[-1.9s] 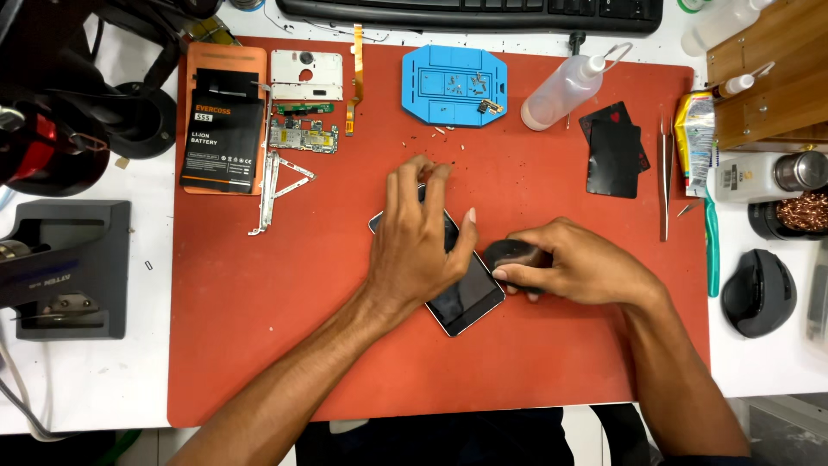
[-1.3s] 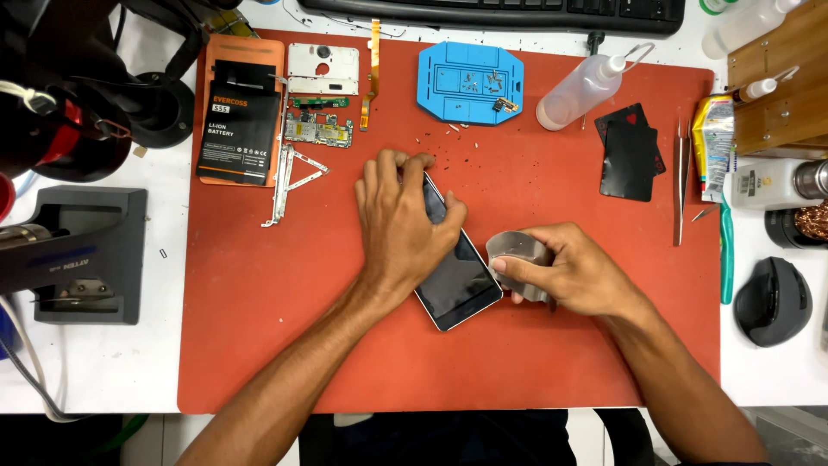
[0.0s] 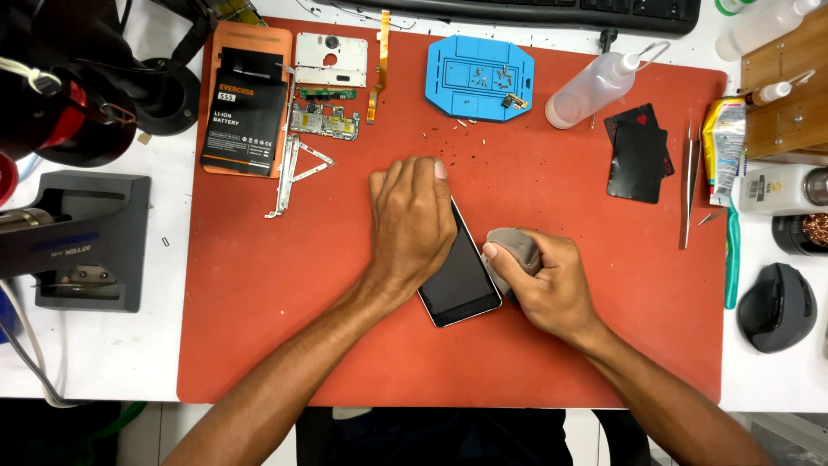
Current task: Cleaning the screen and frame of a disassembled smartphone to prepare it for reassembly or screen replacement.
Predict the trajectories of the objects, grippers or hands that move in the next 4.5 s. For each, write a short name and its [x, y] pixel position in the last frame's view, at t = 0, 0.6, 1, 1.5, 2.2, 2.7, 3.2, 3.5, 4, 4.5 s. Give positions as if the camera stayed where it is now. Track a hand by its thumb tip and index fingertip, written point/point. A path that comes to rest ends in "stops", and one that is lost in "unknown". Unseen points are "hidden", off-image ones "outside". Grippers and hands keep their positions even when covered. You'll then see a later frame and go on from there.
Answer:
thin metal pry tool: [514, 259] [507, 245] [501, 232] [493, 223] [482, 190] [471, 175] [481, 113] [499, 179] [522, 288] [535, 289]
left hand: [435, 167]/[441, 176] [438, 186]/[446, 172] [443, 176]/[446, 167] [442, 180]/[429, 133] [442, 180]/[417, 112] [438, 183]/[403, 106] [429, 186]/[395, 112] [426, 175]/[418, 118] [448, 175]/[442, 182] [434, 161]/[428, 175]
right hand: [490, 244]/[505, 272] [485, 228]/[501, 258] [475, 211]/[493, 245] [466, 199]/[482, 236] [460, 167]/[473, 203] [453, 149]/[462, 184] [464, 83]/[471, 128] [479, 156]/[477, 176] [498, 281]/[508, 299] [506, 283]/[512, 301]

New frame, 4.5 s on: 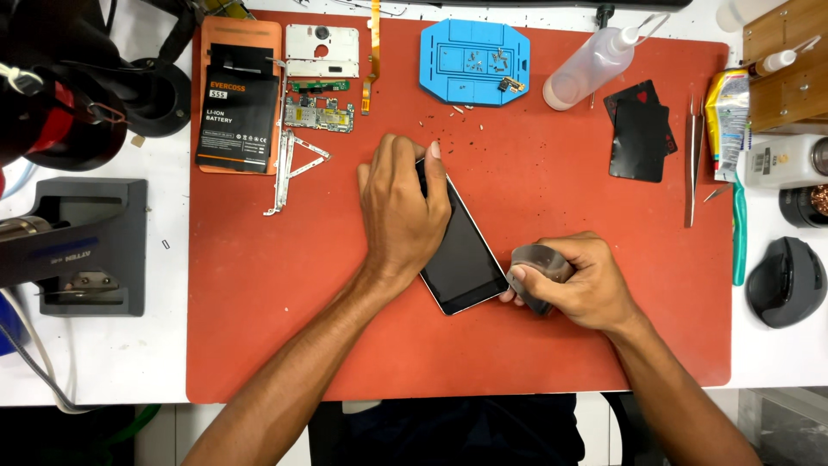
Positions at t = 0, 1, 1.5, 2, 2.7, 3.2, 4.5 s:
thin metal pry tool: [540, 274] [539, 274] [532, 269] [529, 265] [521, 254] [510, 237] [475, 168]
right hand: [510, 270]/[516, 287] [510, 267]/[522, 285] [507, 263]/[517, 282] [506, 259]/[513, 276] [498, 238]/[505, 257] [486, 218]/[493, 238] [452, 147]/[462, 172]

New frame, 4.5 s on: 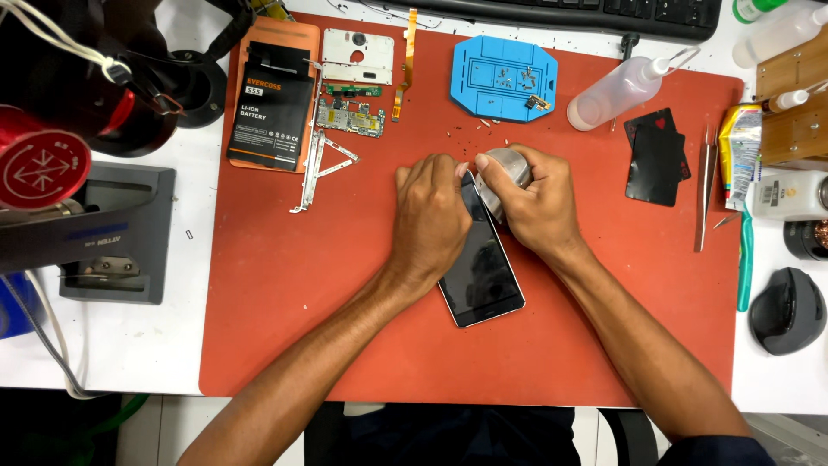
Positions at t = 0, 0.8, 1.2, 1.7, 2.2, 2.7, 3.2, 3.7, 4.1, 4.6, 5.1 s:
black smartphone: [471, 250] [472, 249] [477, 258] [504, 248] [541, 207] [494, 219] stops
thin metal pry tool: [502, 180] [496, 169] [522, 138] [569, 205] [662, 194] [659, 211] [618, 216] [610, 218] [607, 217] [606, 219] [616, 224]
left hand: [458, 165]/[460, 178] [457, 163]/[459, 179] [469, 171]/[469, 188] [508, 179]/[515, 153] [555, 255]/[522, 123] [532, 264]/[547, 163] [531, 265]/[545, 184] [532, 268]/[543, 185] [534, 264]/[541, 187] [535, 263]/[541, 189] [529, 268]/[545, 187]
right hand: [481, 158]/[489, 183] [470, 147]/[482, 173] [506, 100]/[500, 138] [510, 209]/[528, 189] [585, 176]/[590, 175] [594, 196]/[592, 206] [571, 200]/[574, 219] [567, 202]/[571, 218] [562, 210]/[565, 222] [566, 205]/[564, 223] [574, 199]/[573, 203]

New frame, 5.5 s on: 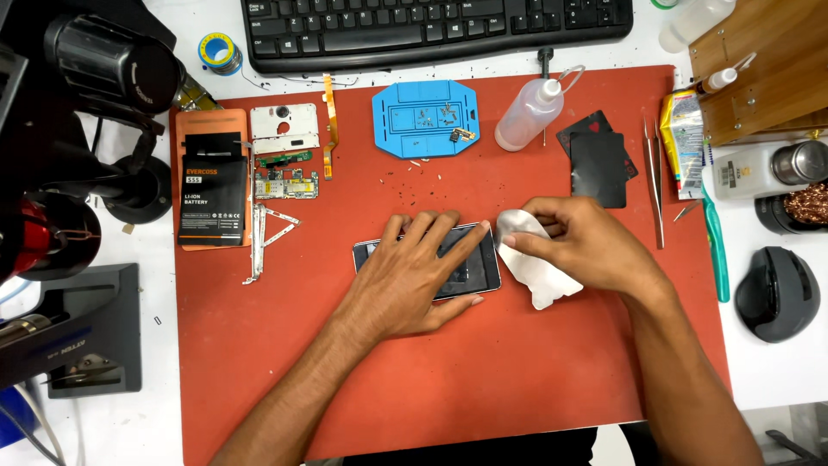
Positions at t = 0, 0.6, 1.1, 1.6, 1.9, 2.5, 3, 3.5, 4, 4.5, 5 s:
translucent squeeze bottle with tethered cap: [528, 115] [528, 115] [528, 115] [521, 165] [523, 186] [507, 207] [553, 187] [566, 185] [566, 180] [563, 181] [559, 183]
left hand: [477, 299]/[485, 226] [482, 298]/[489, 251] [485, 296]/[477, 237] [451, 242]/[443, 246] [458, 248]/[461, 233] [454, 240]/[459, 240] [491, 283]/[489, 246] [508, 331]/[523, 266] stops
right hand: [509, 241]/[509, 238] [516, 228]/[517, 221] [504, 155]/[553, 89] [510, 180]/[536, 141] [509, 194]/[518, 163] [503, 207]/[507, 190] [555, 192]/[554, 176] [580, 187]/[563, 187] [585, 181]/[561, 181] [578, 179]/[557, 183] [565, 190]/[563, 173]

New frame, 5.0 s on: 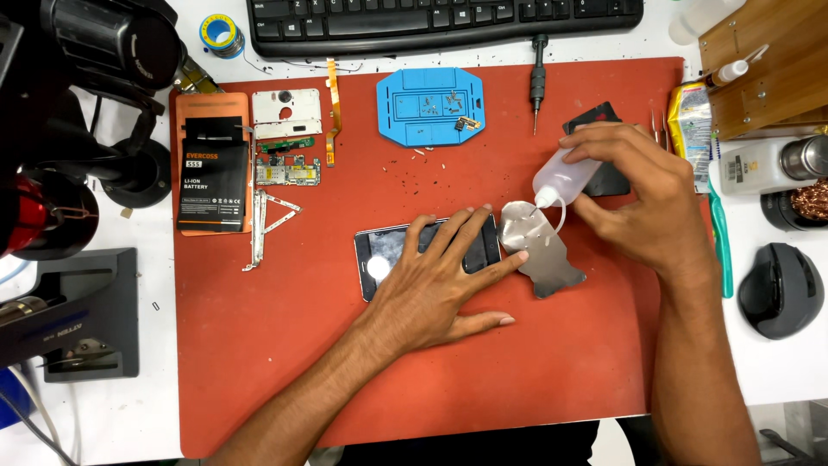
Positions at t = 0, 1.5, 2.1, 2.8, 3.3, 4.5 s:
translucent squeeze bottle with tethered cap: [567, 172] [526, 217] [529, 228] [527, 236] [529, 202] [572, 102]
left hand: [510, 317]/[524, 255] [462, 263]/[464, 255] [433, 247]/[443, 234] [439, 244]/[456, 235] [465, 251]/[471, 236] [479, 293]/[463, 209]
right hand: [572, 179]/[572, 160] [521, 218]/[527, 193] [519, 237]/[526, 205] [509, 247]/[517, 208] [513, 225]/[547, 172] [517, 233]/[532, 219]

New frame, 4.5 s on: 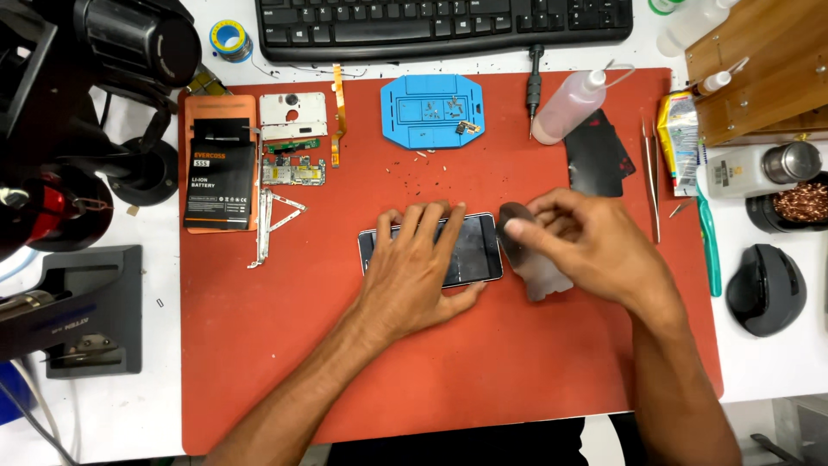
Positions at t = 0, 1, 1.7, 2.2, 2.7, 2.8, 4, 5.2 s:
thin metal pry tool: [533, 254] [522, 247] [519, 238] [520, 235] [522, 243] [522, 244] [537, 279] [545, 291]
left hand: [479, 291]/[464, 209] [492, 280]/[461, 215] [493, 278]/[463, 212] [495, 281]/[462, 214] [496, 281]/[462, 213] [496, 281]/[462, 213] [495, 280]/[465, 213] [483, 276]/[464, 222]
right hand: [516, 232]/[530, 219] [497, 225]/[497, 240] [496, 212]/[495, 231] [496, 206]/[498, 224] [504, 213]/[505, 227] [504, 215]/[506, 232] [500, 248]/[526, 275] [514, 257]/[540, 287]

